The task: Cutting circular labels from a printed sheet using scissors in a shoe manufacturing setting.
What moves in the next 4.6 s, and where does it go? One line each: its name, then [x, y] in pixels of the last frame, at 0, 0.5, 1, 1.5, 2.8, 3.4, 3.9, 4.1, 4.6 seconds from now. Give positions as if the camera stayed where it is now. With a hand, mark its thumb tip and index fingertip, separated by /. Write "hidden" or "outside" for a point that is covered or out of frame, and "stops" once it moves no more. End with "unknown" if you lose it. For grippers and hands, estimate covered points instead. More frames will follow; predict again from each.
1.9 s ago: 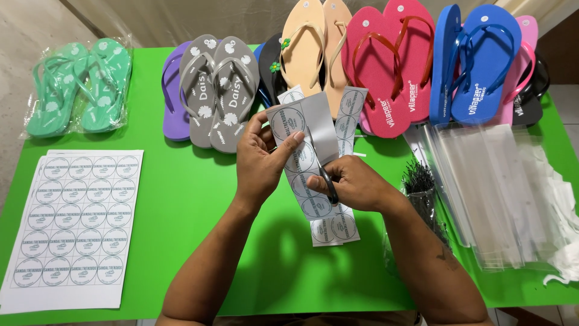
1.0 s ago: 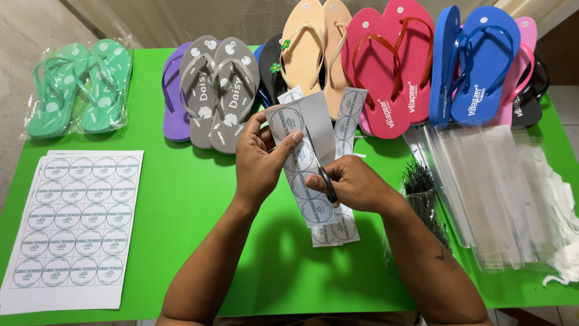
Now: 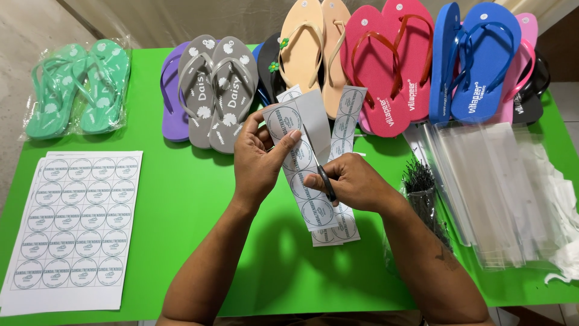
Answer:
left hand: [298, 132]/[281, 110] [299, 133]/[280, 111] [293, 127]/[272, 100] [302, 135]/[282, 105] [301, 135]/[280, 103] [295, 130]/[276, 102] [305, 137]/[285, 106] stops

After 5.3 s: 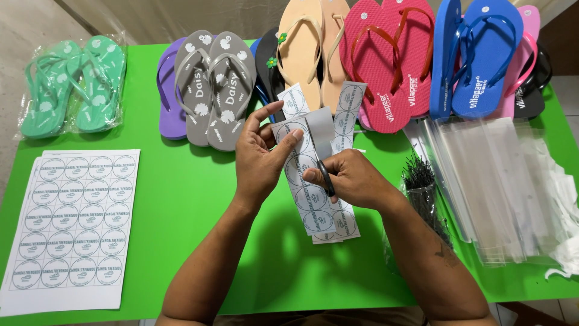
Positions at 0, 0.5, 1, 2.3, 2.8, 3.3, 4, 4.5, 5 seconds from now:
black-handled scissors: [322, 168] [321, 168] [322, 167] [332, 141] [335, 148] [356, 148] [354, 153] [325, 151] [346, 136]
strip of four circular labels: [302, 173] [301, 176] [304, 177] [258, 139] [261, 141] [273, 153] [284, 168] [295, 188] [303, 167]
left hand: [302, 133]/[282, 102] [300, 132]/[280, 102] [304, 134]/[284, 103] [243, 107]/[225, 85] [241, 106]/[223, 84] [269, 116]/[253, 92] [282, 124]/[270, 103] [283, 142]/[274, 131] [322, 131]/[307, 95]
right hand: [303, 172]/[328, 195] [301, 173]/[328, 196] [303, 170]/[328, 194] [326, 150]/[342, 135] [340, 165]/[344, 145] [341, 166]/[365, 147] [344, 174]/[364, 150] [327, 169]/[336, 147] [312, 149]/[336, 125]

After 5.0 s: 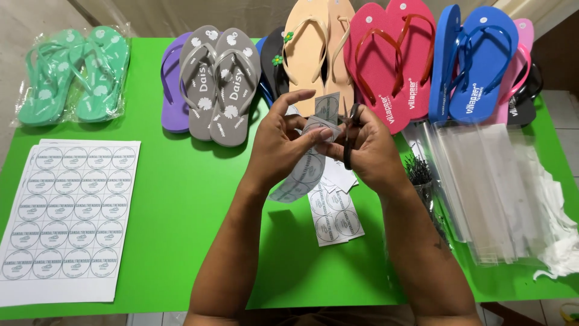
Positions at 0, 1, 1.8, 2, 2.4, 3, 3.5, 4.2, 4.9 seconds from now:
black-handled scissors: [349, 134] [379, 119] [384, 121] [380, 117] [336, 149] stops
strip of four circular labels: [306, 163] [307, 109] [279, 112] [283, 112] [259, 108] [265, 113] stops
left hand: [327, 128]/[313, 93] [345, 113]/[335, 132] [330, 113]/[323, 134] [328, 114]/[322, 133] [312, 107]/[312, 106] [314, 111]/[321, 112] [317, 108]/[326, 118] [322, 106]/[324, 110] [318, 104]/[322, 112]
right hand: [315, 146]/[340, 123] [348, 116]/[372, 109] [356, 111]/[378, 101] [349, 116]/[358, 109] [315, 154]/[317, 160] [316, 156]/[324, 174] [316, 152]/[328, 175] [318, 149]/[324, 174] [314, 149]/[322, 177]

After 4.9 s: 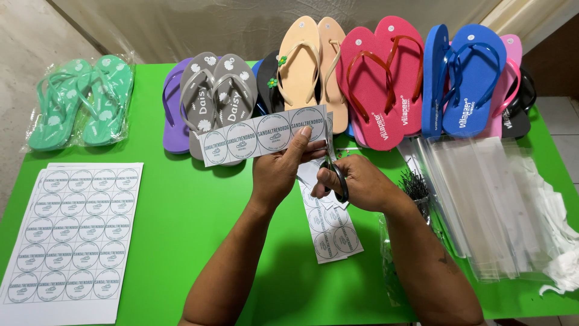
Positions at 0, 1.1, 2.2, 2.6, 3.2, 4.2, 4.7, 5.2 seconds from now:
black-handled scissors: [331, 167] [330, 167] [331, 166] [331, 166] [333, 166] [335, 165] [336, 164] [365, 144]
left hand: [310, 127]/[316, 134] [309, 129]/[312, 127] [314, 127]/[320, 136] [312, 127]/[318, 136] [316, 129]/[320, 137] [323, 133]/[322, 137] stops
right hand: [308, 171]/[317, 197] [306, 173]/[319, 198] [306, 174]/[318, 196] [305, 174]/[318, 197] [307, 173]/[318, 195] [311, 168]/[320, 190] [311, 166]/[320, 190] [343, 149]/[327, 158]

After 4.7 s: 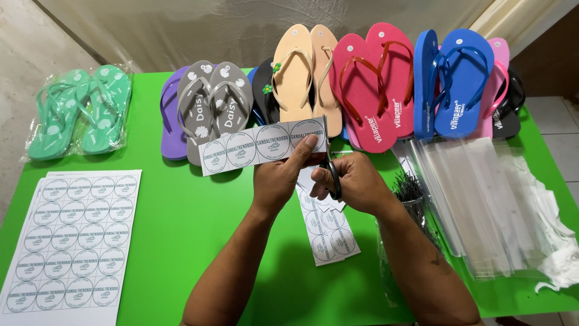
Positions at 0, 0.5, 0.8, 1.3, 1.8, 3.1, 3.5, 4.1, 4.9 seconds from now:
black-handled scissors: [330, 168] [358, 147] [370, 142] [389, 138] [398, 137] [329, 174] stops
strip of four circular labels: [263, 145] [263, 144] [268, 146] [283, 129] [287, 135] stops
right hand: [306, 169]/[316, 193] [337, 152]/[322, 161] [330, 147]/[336, 140] [348, 138]/[353, 143] [360, 131]/[360, 139] [305, 185]/[320, 199] [305, 182]/[321, 199] [307, 181]/[319, 200] [306, 180]/[316, 200]

